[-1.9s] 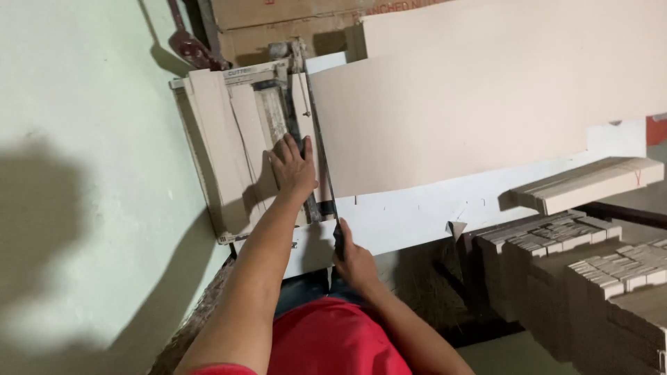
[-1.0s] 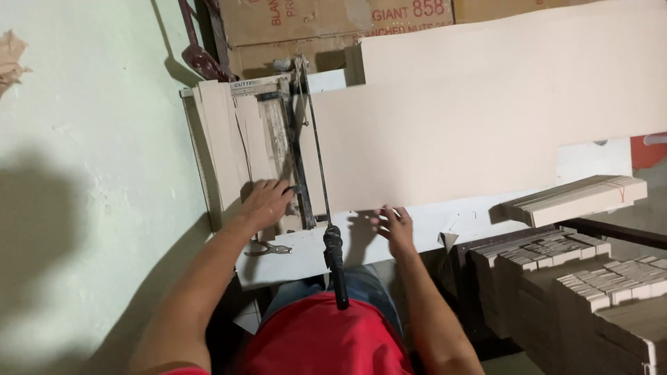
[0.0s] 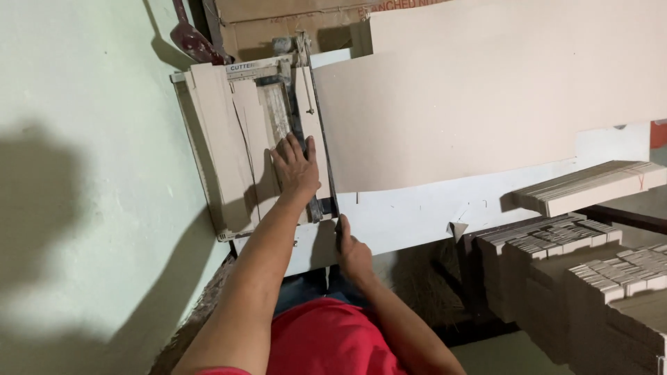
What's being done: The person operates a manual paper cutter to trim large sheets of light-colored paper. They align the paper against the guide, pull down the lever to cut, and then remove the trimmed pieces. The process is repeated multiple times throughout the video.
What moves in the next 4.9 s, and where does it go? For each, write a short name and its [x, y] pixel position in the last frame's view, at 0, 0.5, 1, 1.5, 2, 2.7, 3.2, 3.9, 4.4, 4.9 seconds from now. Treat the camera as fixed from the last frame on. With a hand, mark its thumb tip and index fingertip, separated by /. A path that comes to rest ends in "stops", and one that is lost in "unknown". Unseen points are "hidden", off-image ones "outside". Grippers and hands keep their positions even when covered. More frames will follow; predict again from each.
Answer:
paper cutter lever with black handle: [329, 172] [334, 189] [334, 189] [334, 189] [331, 183] [332, 179] [331, 188] [331, 188] [331, 174] [335, 186]
large beige paper sheet: [446, 115] [450, 125] [455, 124] [441, 127] [439, 124] [450, 131] [448, 129] [428, 128] [431, 127] [435, 132]
narrow beige paper strip: [312, 127] [290, 154] [259, 154] [257, 145] [257, 145] [257, 145] hidden hidden hidden hidden
narrow beige paper strip: hidden hidden hidden hidden hidden [314, 132] [262, 150] [257, 148] [257, 148] hidden
narrow beige paper strip: hidden hidden hidden hidden hidden hidden hidden hidden [313, 136] [264, 147]
left hand: [319, 186]/[310, 140] [311, 205]/[308, 204] [268, 193]/[276, 183] [322, 188]/[312, 147] [319, 190]/[304, 145] [321, 190]/[314, 145] [294, 209]/[297, 207] [319, 187]/[308, 143] [319, 189]/[311, 142] [298, 209]/[296, 213]
right hand: [340, 252]/[347, 218] [360, 243]/[362, 226] [423, 178]/[427, 188] [398, 190]/[397, 190] [326, 266]/[344, 223] [338, 261]/[350, 219] [419, 178]/[419, 186] [370, 210]/[368, 211] [337, 257]/[349, 221] [414, 204]/[416, 204]

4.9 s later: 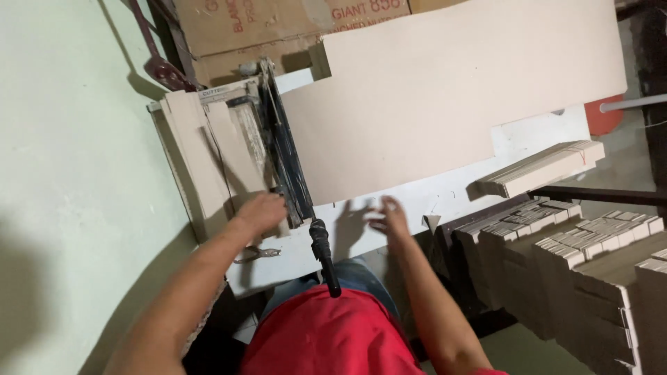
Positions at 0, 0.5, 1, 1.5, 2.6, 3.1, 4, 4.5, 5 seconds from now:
paper cutter lever with black handle: [306, 190] [306, 190] [306, 190] [306, 190] [299, 172] [302, 181] [305, 188] stops
large beige paper sheet: [391, 130] [378, 136] [372, 119] [373, 123] [376, 119] [379, 123] [381, 122] [466, 132] [512, 104]
narrow beige paper strip: hidden hidden hidden hidden [280, 141] [280, 141] [235, 163] stops
left hand: [276, 216]/[274, 220] [269, 196]/[271, 184] [309, 193]/[278, 151] [298, 197]/[279, 151] [294, 194]/[281, 151] [292, 191]/[278, 153] [258, 208]/[259, 196] [261, 225]/[266, 212] [269, 251]/[266, 244]
right hand: [381, 196]/[385, 197] [375, 194]/[377, 194] [352, 193]/[353, 203] [376, 179]/[386, 188] [315, 247]/[321, 218] [311, 249]/[318, 216] [384, 187]/[396, 190] [483, 190]/[485, 184] [624, 119]/[607, 120]

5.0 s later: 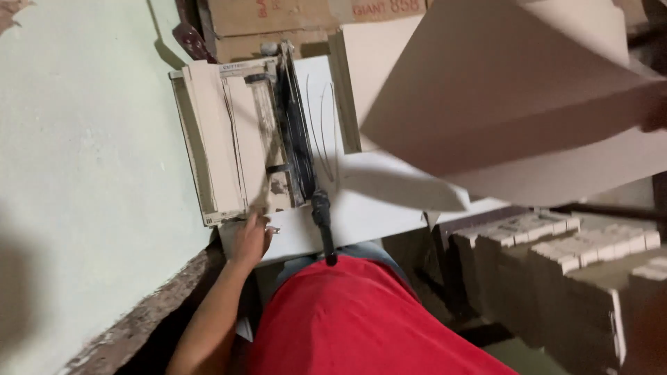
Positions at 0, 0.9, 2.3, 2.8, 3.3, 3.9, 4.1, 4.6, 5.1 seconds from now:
large beige paper sheet: [521, 104] [442, 117] [379, 114] [374, 109] [376, 109] [384, 108] [388, 109] [368, 109] [368, 106]
narrow beige paper strip: hidden hidden hidden hidden hidden [293, 135] [249, 138] [243, 131] [243, 131]
left hand: [271, 229]/[268, 222] [276, 253]/[270, 247] [291, 179]/[286, 171] [295, 172]/[289, 133] [299, 173]/[291, 136] [296, 176]/[300, 162] [267, 193]/[266, 193] [295, 170]/[291, 141] [308, 182]/[291, 136]
right hand: [629, 122]/[612, 123] [424, 206]/[430, 203] [336, 176]/[341, 182] [331, 182]/[333, 192] [313, 232]/[326, 201] [354, 181]/[358, 182] [381, 162]/[390, 175] [359, 176]/[358, 177] [297, 227]/[323, 189]

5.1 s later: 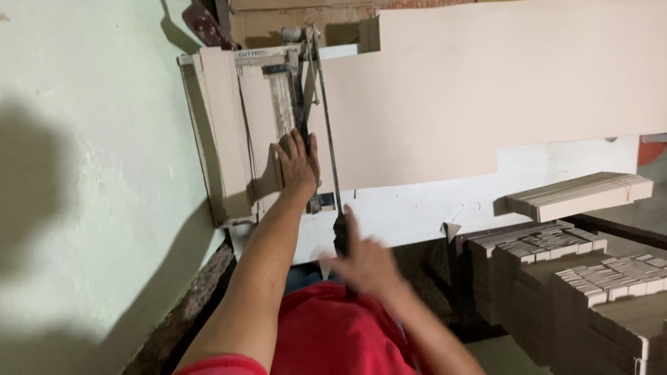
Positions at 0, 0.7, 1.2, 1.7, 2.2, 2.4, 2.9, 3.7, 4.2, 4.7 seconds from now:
paper cutter lever with black handle: [335, 175] [335, 179] [335, 179] [335, 179] [331, 168] [331, 158] [333, 178] stops
large beige paper sheet: [404, 117] [413, 119] [416, 128] [397, 123] [401, 122] [404, 118] [405, 125] [404, 142] [392, 125] [391, 123]
narrow beige paper strip: hidden [316, 133] [263, 135] [260, 131] [260, 131] [260, 131] [260, 131] hidden hidden hidden
narrow beige paper strip: hidden hidden hidden hidden hidden [313, 123] [313, 123] [262, 137] stops
left hand: [327, 188]/[312, 136] [340, 192]/[339, 184] [281, 186]/[283, 174] [320, 182]/[311, 139] [316, 182]/[312, 138] [316, 181]/[311, 136] [319, 178]/[319, 142] [289, 187]/[291, 176] [325, 184]/[315, 137] [319, 183]/[308, 140]
right hand: [318, 254]/[347, 208] [350, 221]/[351, 209] [412, 186]/[415, 197] [379, 185]/[379, 191] [333, 246]/[343, 213] [335, 239]/[343, 208] [322, 252]/[352, 210] [389, 197]/[389, 204] [371, 187]/[367, 190] [326, 257]/[346, 212]

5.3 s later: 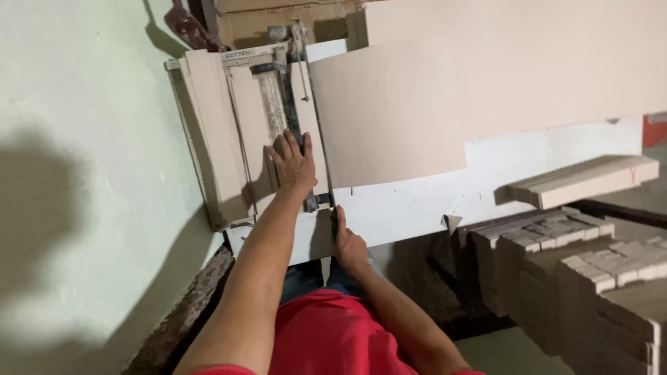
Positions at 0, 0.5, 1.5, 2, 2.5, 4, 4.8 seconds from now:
paper cutter lever with black handle: [326, 156] [326, 175] stops
large beige paper sheet: [389, 112] [384, 117] [394, 119] [376, 126] [378, 120] [377, 135] [366, 117]
narrow beige paper strip: [310, 125] [304, 146] [255, 137] [253, 132] [253, 132] hidden hidden
left hand: [314, 181]/[306, 135] [319, 179]/[308, 189] [279, 199]/[287, 179] [287, 190]/[289, 157] [313, 177]/[301, 140] [277, 174]/[278, 163] [311, 172]/[298, 136]
right hand: [338, 240]/[341, 207] [337, 190]/[330, 175] [402, 177]/[402, 187] [373, 186]/[371, 188] [371, 186]/[366, 197] [380, 191]/[380, 199] [311, 240]/[336, 200]

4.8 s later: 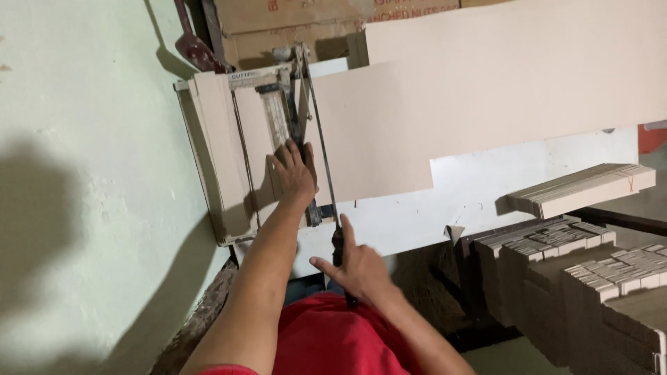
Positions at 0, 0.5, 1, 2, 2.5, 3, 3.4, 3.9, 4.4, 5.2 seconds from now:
paper cutter lever with black handle: [330, 187] [332, 177] [334, 191] [332, 185] [332, 179] [333, 189] [333, 189] [333, 189] [326, 165] [331, 186]
large beige paper sheet: [370, 130] [374, 123] [376, 133] [361, 131] [367, 134] [367, 133] [353, 139] [351, 136] [355, 125] [353, 143]
narrow beige paper strip: hidden [313, 131] [263, 149] [258, 149] [258, 149] hidden hidden hidden hidden hidden
narrow beige paper strip: hidden hidden hidden hidden [312, 138] [273, 148] [259, 148] [257, 146] [257, 146] hidden
narrow beige paper strip: hidden hidden hidden hidden hidden hidden hidden hidden [310, 128] [256, 144]
left hand: [317, 185]/[304, 150] [321, 179]/[315, 142] [304, 199]/[305, 194] [318, 189]/[301, 151] [317, 190]/[309, 147] [301, 202]/[301, 207] [298, 182]/[298, 166] [329, 187]/[302, 140] [316, 189]/[306, 141] [282, 187]/[284, 176]
right hand: [320, 254]/[343, 213] [331, 250]/[346, 223] [384, 188]/[393, 191] [330, 241]/[347, 215] [337, 250]/[348, 222] [386, 188]/[393, 192] [373, 197]/[372, 199] [348, 200]/[350, 208] [339, 243]/[345, 217] [390, 191]/[395, 174]

